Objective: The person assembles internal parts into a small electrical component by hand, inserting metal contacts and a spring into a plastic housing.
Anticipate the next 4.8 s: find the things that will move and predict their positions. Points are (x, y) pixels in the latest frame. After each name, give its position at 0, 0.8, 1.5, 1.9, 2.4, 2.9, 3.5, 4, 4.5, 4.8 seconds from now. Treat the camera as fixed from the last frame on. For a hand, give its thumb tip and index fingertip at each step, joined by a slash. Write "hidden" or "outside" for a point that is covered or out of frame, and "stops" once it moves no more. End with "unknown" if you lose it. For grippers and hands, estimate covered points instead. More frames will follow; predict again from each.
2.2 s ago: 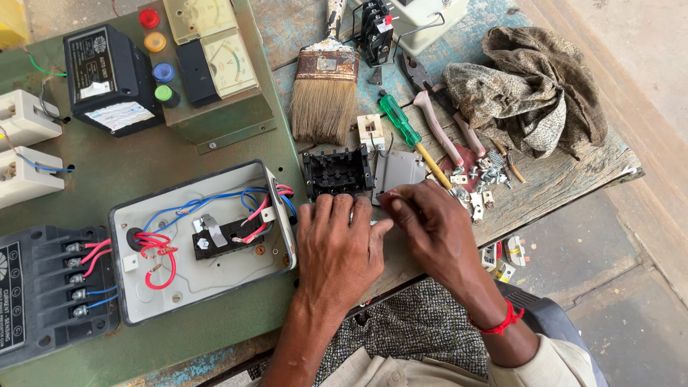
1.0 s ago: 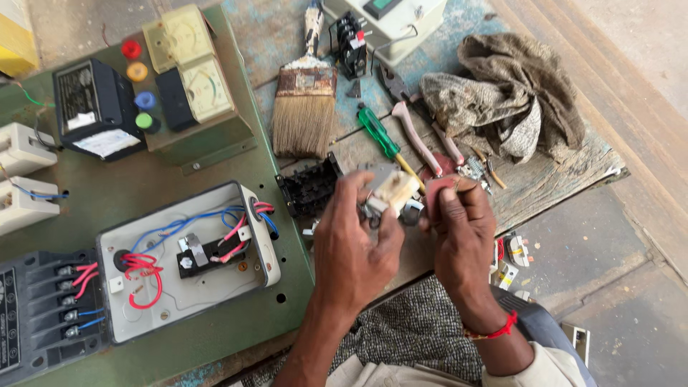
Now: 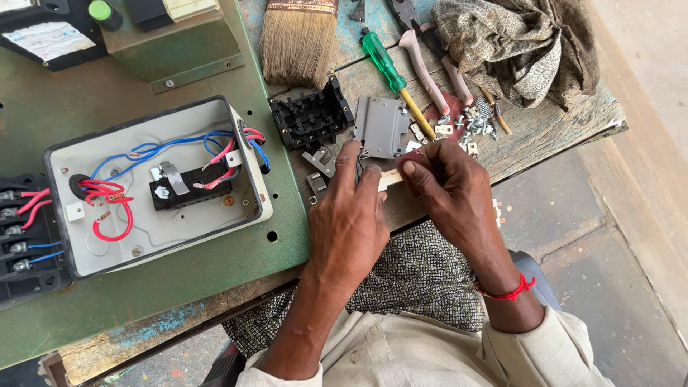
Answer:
small piece of red sandpaper: (410, 163) (410, 174) (412, 172) (408, 171) (393, 176) (410, 173) (398, 174) stops
right hand: (407, 166)/(414, 166) (406, 166)/(410, 170) (408, 161)/(417, 166) (404, 163)/(413, 165) (392, 170)/(405, 174) (406, 164)/(415, 167) (399, 170)/(413, 172) (396, 169)/(405, 172) stops

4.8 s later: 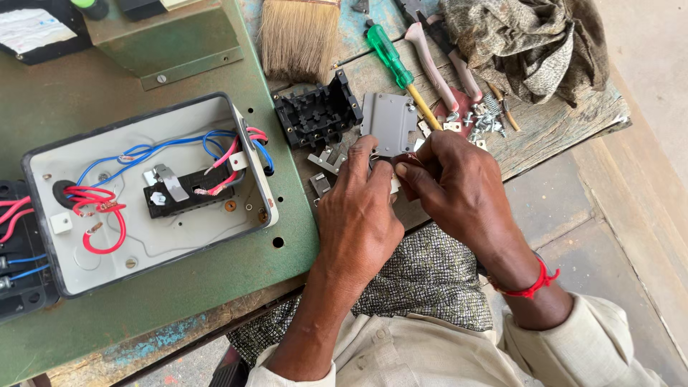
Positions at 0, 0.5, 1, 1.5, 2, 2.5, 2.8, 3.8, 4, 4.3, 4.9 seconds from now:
white plastic contact carrier: (393, 184) (399, 180) (398, 179) (396, 182) (403, 179) (406, 179) (407, 178) (416, 187) (416, 190) (413, 192) (408, 188)
small piece of red sandpaper: (406, 172) (424, 172) (412, 174) (407, 169) (427, 172) (408, 172) (430, 173) (451, 169) (445, 176) (431, 184) (426, 180)
left hand: (388, 198)/(386, 178) (383, 202)/(384, 177) (388, 200)/(385, 177) (389, 199)/(386, 173) (390, 199)/(387, 177) (392, 198)/(387, 175) (389, 198)/(388, 176) (388, 208)/(405, 169) (389, 206)/(408, 164) stops
right hand: (407, 169)/(423, 172) (423, 162)/(431, 166) (408, 167)/(421, 172) (406, 169)/(419, 170) (423, 166)/(432, 168) (409, 177)/(428, 177) (424, 166)/(433, 169) (449, 160)/(450, 162) (447, 173)/(442, 170) (431, 194)/(434, 192) (422, 186)/(431, 189)

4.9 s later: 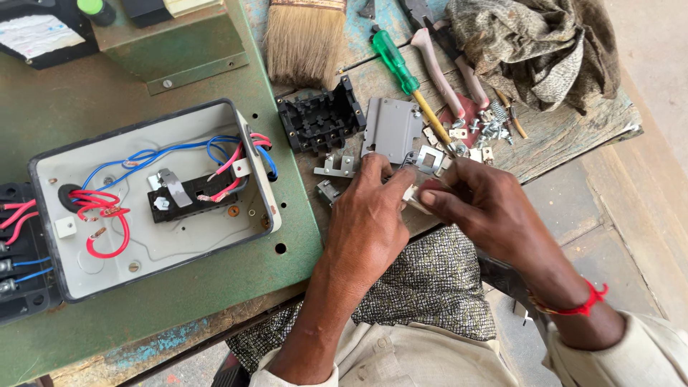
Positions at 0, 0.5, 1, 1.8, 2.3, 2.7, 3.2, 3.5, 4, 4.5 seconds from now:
small piece of red sandpaper: (431, 189) (432, 191) (432, 193) (419, 192) (427, 187) (421, 184) (427, 187) (410, 179) (415, 176) (418, 173)
left hand: (397, 206)/(411, 172) (392, 204)/(405, 169) (394, 198)/(408, 178) (397, 205)/(405, 178) (391, 201)/(406, 175) (390, 200)/(401, 173) (387, 200)/(397, 177) (388, 203)/(395, 179) (388, 197)/(398, 174) (391, 199)/(400, 174)
right hand: (427, 195)/(435, 198) (426, 201)/(446, 203) (428, 206)/(447, 203) (414, 205)/(443, 203) (423, 194)/(448, 199) (417, 194)/(447, 197) (424, 194)/(453, 201) (404, 192)/(435, 189) (409, 187)/(433, 188) (416, 184)/(436, 186)

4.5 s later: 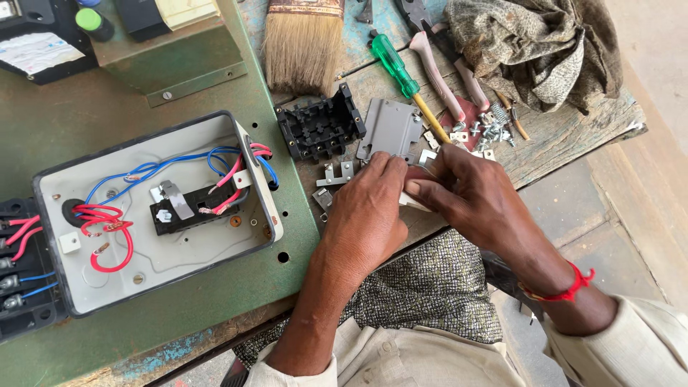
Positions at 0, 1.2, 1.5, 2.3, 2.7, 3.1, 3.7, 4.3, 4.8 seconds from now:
small piece of red sandpaper: (417, 177) (426, 188) (415, 180) (424, 181) (429, 185) (420, 183) (425, 183) (430, 185) (432, 185)
right hand: (415, 189)/(435, 190) (423, 197)/(442, 201) (415, 190)/(431, 192) (421, 190)/(446, 193) (426, 196)/(450, 197) (418, 193)/(437, 192) (423, 191)/(440, 193) (428, 196)/(448, 192) (430, 198)/(447, 196)

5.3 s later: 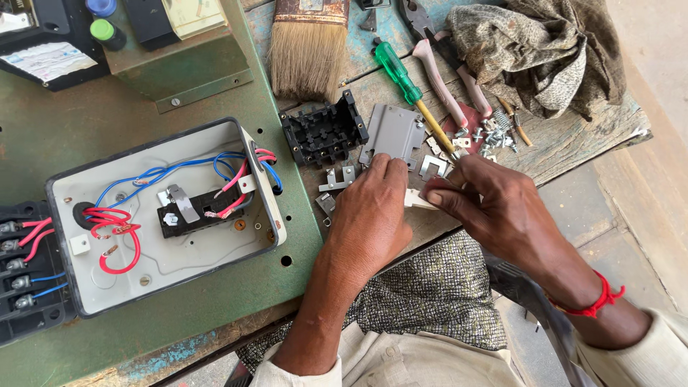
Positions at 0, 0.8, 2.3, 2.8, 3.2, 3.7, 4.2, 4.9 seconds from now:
white plastic contact carrier: (414, 199) (406, 205) (420, 232) (420, 231) (423, 219) (434, 226) (420, 210) (412, 204)
small piece of red sandpaper: (435, 188) (413, 187) (444, 228) (452, 243) (460, 239) (454, 199) (444, 208) (433, 203)
left hand: (394, 211)/(395, 184) (396, 207)/(395, 184) (412, 258)/(419, 247) (424, 243)/(427, 206) (413, 231)/(420, 204) (410, 228)/(436, 182) (415, 217)/(421, 186) (413, 217)/(414, 181)
right hand: (432, 200)/(445, 194) (410, 200)/(425, 190) (438, 234)/(457, 229) (447, 250)/(460, 243) (455, 249)/(455, 238) (448, 207)/(466, 216) (440, 217)/(458, 220) (426, 213)/(448, 214)

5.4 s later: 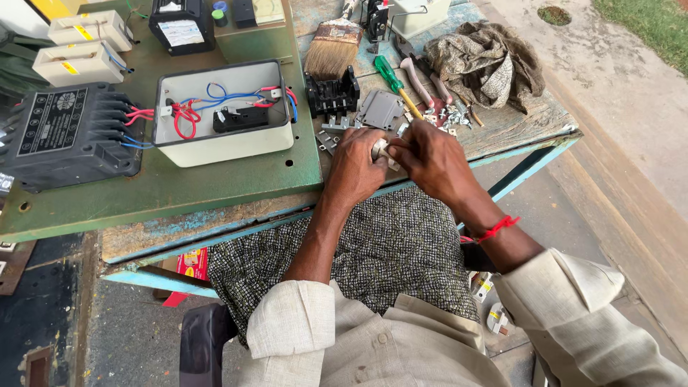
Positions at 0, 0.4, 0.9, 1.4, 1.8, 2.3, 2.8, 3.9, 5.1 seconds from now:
left hand: (382, 159)/(388, 137) (378, 158)/(383, 141) (383, 159)/(386, 138) (383, 160)/(372, 112) stops
right hand: (393, 151)/(409, 155) (384, 146)/(402, 146) (383, 143)/(399, 149) (384, 143)/(403, 146) (381, 139)/(400, 140) (380, 138)/(399, 137) (382, 140)/(398, 140) (387, 142)/(402, 150) (394, 148)/(411, 153)

